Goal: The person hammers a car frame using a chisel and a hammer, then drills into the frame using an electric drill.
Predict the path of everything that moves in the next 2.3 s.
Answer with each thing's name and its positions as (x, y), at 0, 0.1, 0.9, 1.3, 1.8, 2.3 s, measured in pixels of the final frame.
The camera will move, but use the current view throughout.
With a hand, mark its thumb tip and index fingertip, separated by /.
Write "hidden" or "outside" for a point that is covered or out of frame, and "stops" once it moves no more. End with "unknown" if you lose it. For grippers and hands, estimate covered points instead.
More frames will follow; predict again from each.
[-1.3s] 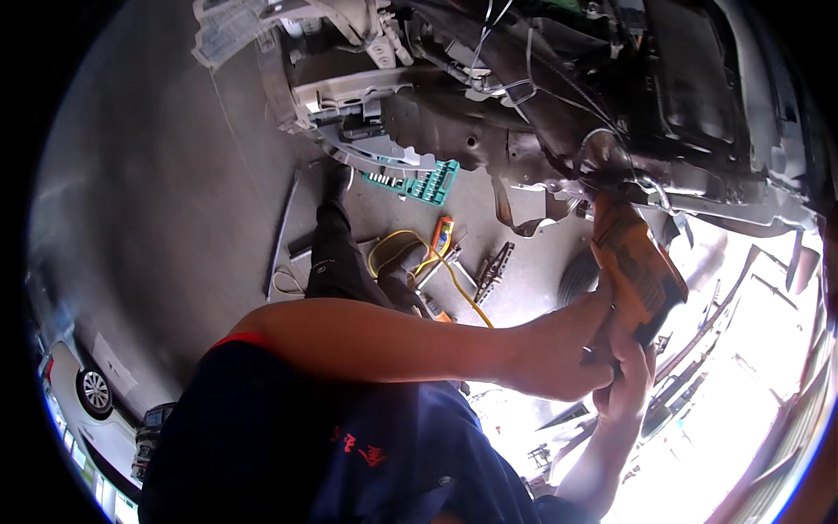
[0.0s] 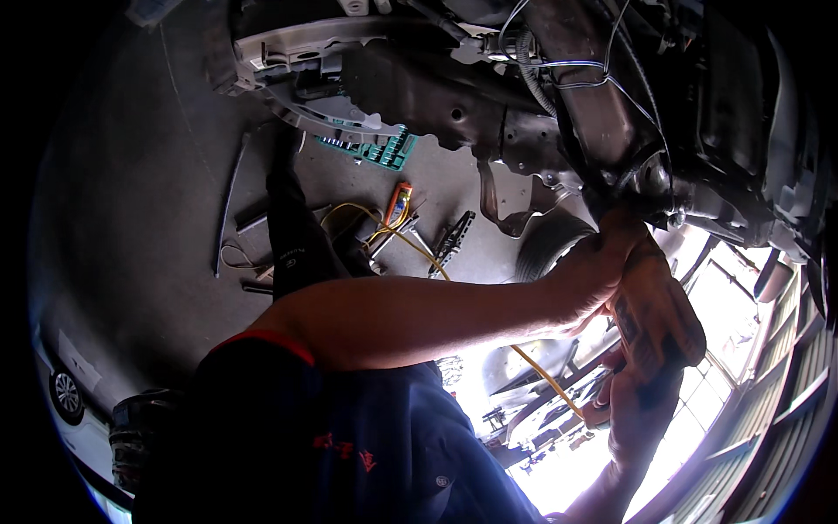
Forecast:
right hand: (624, 371)/(665, 326) (627, 367)/(664, 324) (623, 375)/(655, 327) (626, 357)/(658, 312) (623, 350)/(654, 312) (625, 372)/(654, 341)

